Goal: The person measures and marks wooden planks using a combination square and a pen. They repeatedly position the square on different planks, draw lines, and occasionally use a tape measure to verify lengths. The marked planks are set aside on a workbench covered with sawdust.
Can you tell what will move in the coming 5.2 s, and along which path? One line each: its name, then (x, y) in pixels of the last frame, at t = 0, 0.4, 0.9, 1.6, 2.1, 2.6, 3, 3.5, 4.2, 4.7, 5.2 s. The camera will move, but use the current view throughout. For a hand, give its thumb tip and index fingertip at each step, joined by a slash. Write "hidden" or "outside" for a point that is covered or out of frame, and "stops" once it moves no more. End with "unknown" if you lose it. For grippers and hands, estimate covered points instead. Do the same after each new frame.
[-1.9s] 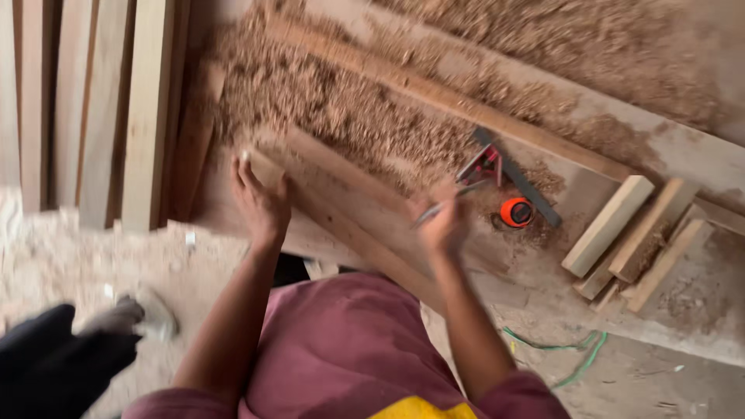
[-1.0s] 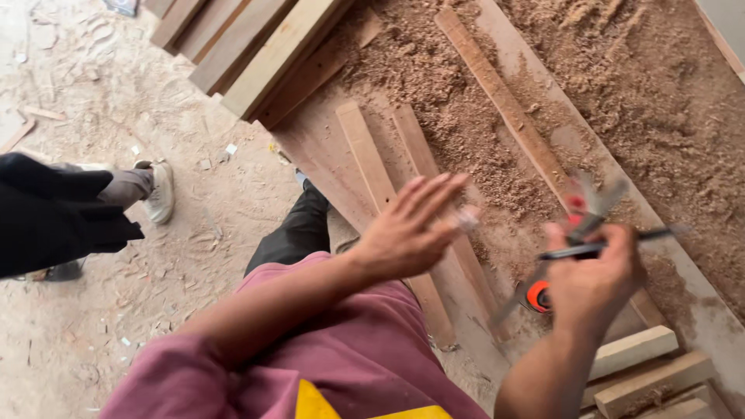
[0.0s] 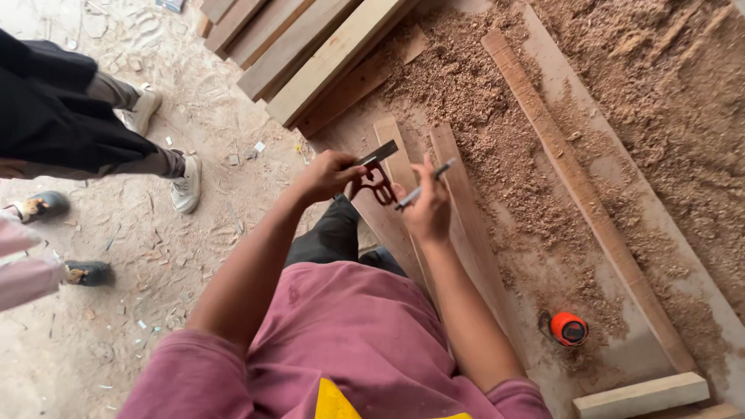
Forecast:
combination square with red head: (370, 173) (378, 135) (370, 131) (368, 138) (369, 132) (374, 129) (380, 118) (378, 121) (386, 131) (377, 136) (449, 167)
grey and black pen: (425, 185) (426, 162) (422, 159) (415, 167) (416, 163) (444, 162) (429, 149) (427, 155) (450, 161) (445, 149) (499, 206)
left hand: (366, 169)/(360, 172) (388, 135)/(381, 122) (378, 136)/(374, 126) (380, 141)/(376, 136) (383, 139)/(382, 117) (390, 132)/(382, 113) (394, 125)/(390, 103) (396, 128)/(390, 108) (397, 132)/(389, 114) (382, 134)/(365, 96) (454, 161)/(440, 141)
right hand: (395, 178)/(417, 164) (401, 152)/(420, 134) (397, 152)/(414, 141) (398, 157)/(404, 154) (396, 154)/(404, 154) (436, 150)/(434, 145) (421, 139)/(421, 134) (418, 146)/(417, 138) (448, 156)/(441, 149) (444, 138)/(445, 126) (485, 197)/(500, 183)

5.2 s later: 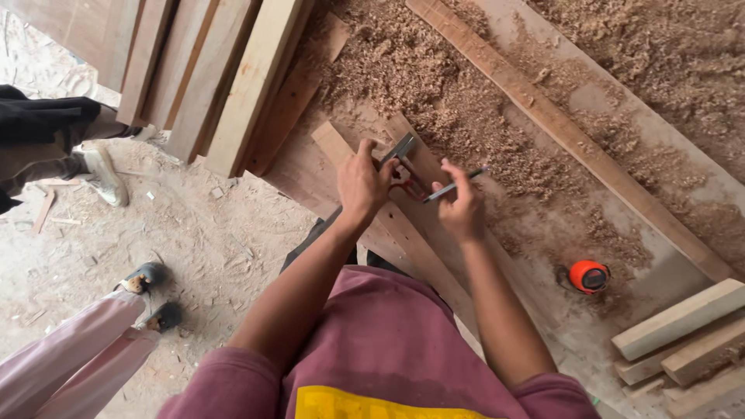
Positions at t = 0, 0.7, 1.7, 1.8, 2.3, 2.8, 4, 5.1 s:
combination square with red head: (390, 169) (384, 169) (367, 250) (368, 261) (490, 254) (337, 268) (368, 182) (372, 178)
grey and black pen: (453, 185) (457, 199) (513, 215) (511, 230) (549, 255) (427, 214) (428, 192) (429, 189)
long pale wooden plank: (407, 239) (407, 239) (407, 239) (407, 239) (499, 218) (517, 227) stops
long reddish-brown wooden plank: (475, 227) (467, 238) (520, 244) (526, 267) (536, 260) (444, 249) (433, 238) (436, 233)
left hand: (396, 158)/(376, 143) (398, 150)/(384, 149) (394, 255)/(404, 220) (399, 253)/(396, 223) (495, 240)/(491, 219) (342, 251)/(334, 245) (386, 172)/(372, 147) (387, 168)/(381, 148)
right hand: (437, 180)/(446, 162) (433, 195)/(447, 186) (483, 213)/(503, 194) (483, 230)/(503, 203) (516, 253)/(537, 239) (411, 218)/(421, 215) (394, 186)/(418, 182) (397, 183)/(421, 185)

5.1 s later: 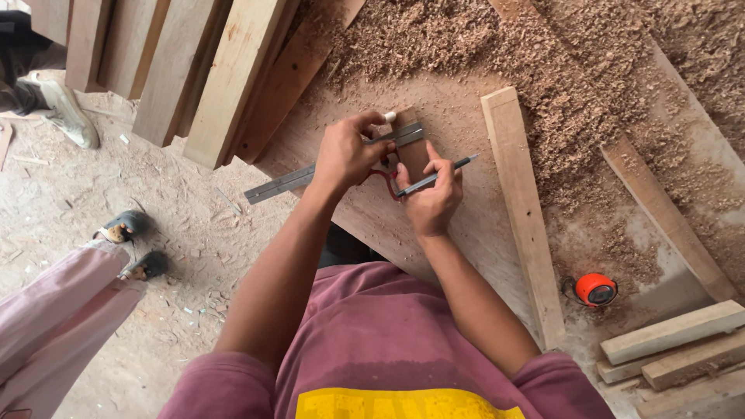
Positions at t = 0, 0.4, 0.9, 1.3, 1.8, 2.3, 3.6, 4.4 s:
grey and black pen: (436, 176) (453, 183) (444, 183) (444, 184) (449, 184) (441, 162) (436, 167) (443, 163)
right hand: (399, 165)/(428, 172) (439, 172)/(442, 173) (427, 174)/(436, 174) (426, 174)/(436, 175) (433, 168)/(440, 172) (432, 155)/(430, 151) (434, 160)/(431, 156) (438, 152)/(437, 159)

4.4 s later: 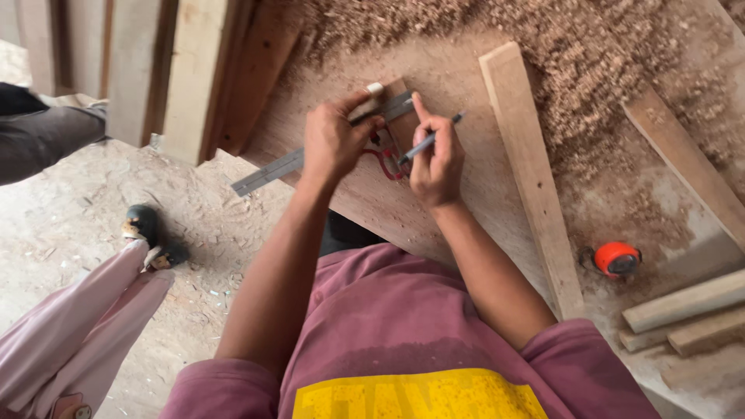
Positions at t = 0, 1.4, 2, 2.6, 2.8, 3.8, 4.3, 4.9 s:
grey and black pen: (430, 139) (433, 141) (434, 145) (445, 142) (444, 143) (465, 99) (459, 99) (471, 92)
left hand: (378, 123)/(372, 95) (383, 121)/(376, 91) (383, 124)/(375, 92) (387, 117)/(378, 83) (384, 122)/(378, 90) (389, 121)/(385, 89) stops
right hand: (423, 128)/(424, 134) (424, 131)/(426, 135) (424, 133)/(427, 137) (440, 128)/(434, 124) (441, 130)/(436, 116) (447, 87)/(438, 87) (434, 87)/(433, 91) (458, 84)/(444, 85)

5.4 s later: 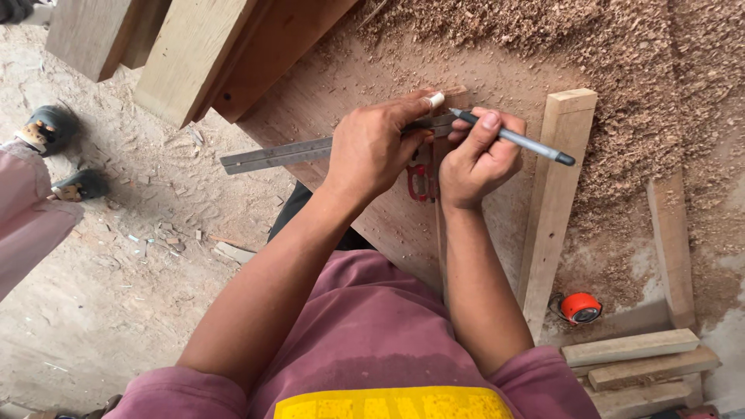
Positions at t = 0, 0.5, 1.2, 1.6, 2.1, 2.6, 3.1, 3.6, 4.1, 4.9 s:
combination square with red head: (393, 143) (393, 143) (391, 142) (391, 139) (392, 137) (401, 144) (399, 150) (403, 152) (401, 155) (413, 152)
grey and black pen: (512, 136) (523, 136) (512, 131) (516, 134) (471, 124) (478, 121) (478, 132) (485, 138) (492, 141) (495, 139)
left hand: (427, 135)/(435, 96) (429, 132)/(435, 98) (428, 131)/(437, 97) (430, 128)/(440, 95) (421, 127)/(415, 110) (417, 177)/(410, 159) (426, 165)/(427, 176) (433, 168)/(428, 184) (424, 163)/(426, 114) (441, 142)/(450, 99)
right hand: (495, 113)/(482, 113) (512, 118)/(496, 109) (489, 112)/(479, 112) (495, 115)/(483, 115) (454, 107)/(470, 111) (451, 108)/(464, 109) (450, 116)/(461, 115) (458, 121)/(474, 114) (465, 123)/(479, 117) (466, 121)/(482, 115)

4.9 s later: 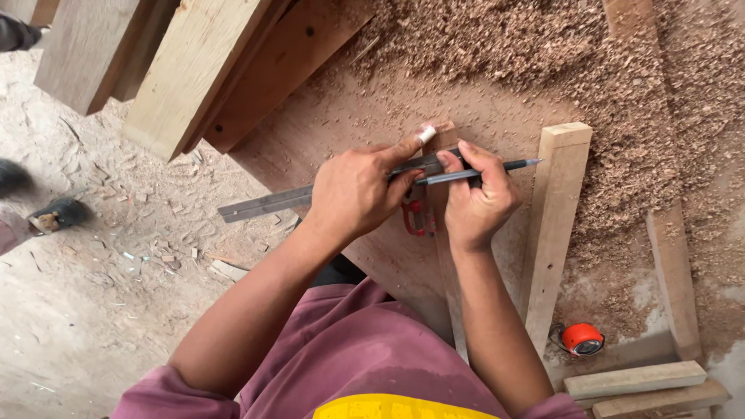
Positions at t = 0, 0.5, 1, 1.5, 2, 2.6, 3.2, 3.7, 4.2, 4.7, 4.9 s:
grey and black pen: (477, 171) (484, 172) (505, 194) (512, 166) (511, 140) (503, 124) (507, 127) (505, 121) (491, 117) (562, 144) (508, 148)
right hand: (447, 151)/(463, 146) (462, 150)/(477, 135) (482, 164)/(495, 151) (465, 145)/(468, 148) (456, 136)/(459, 141) (447, 132)/(450, 137) (450, 138)/(452, 139) (445, 133)/(446, 132) (440, 133)/(440, 135) (500, 132)/(496, 134) (456, 149)/(458, 144)

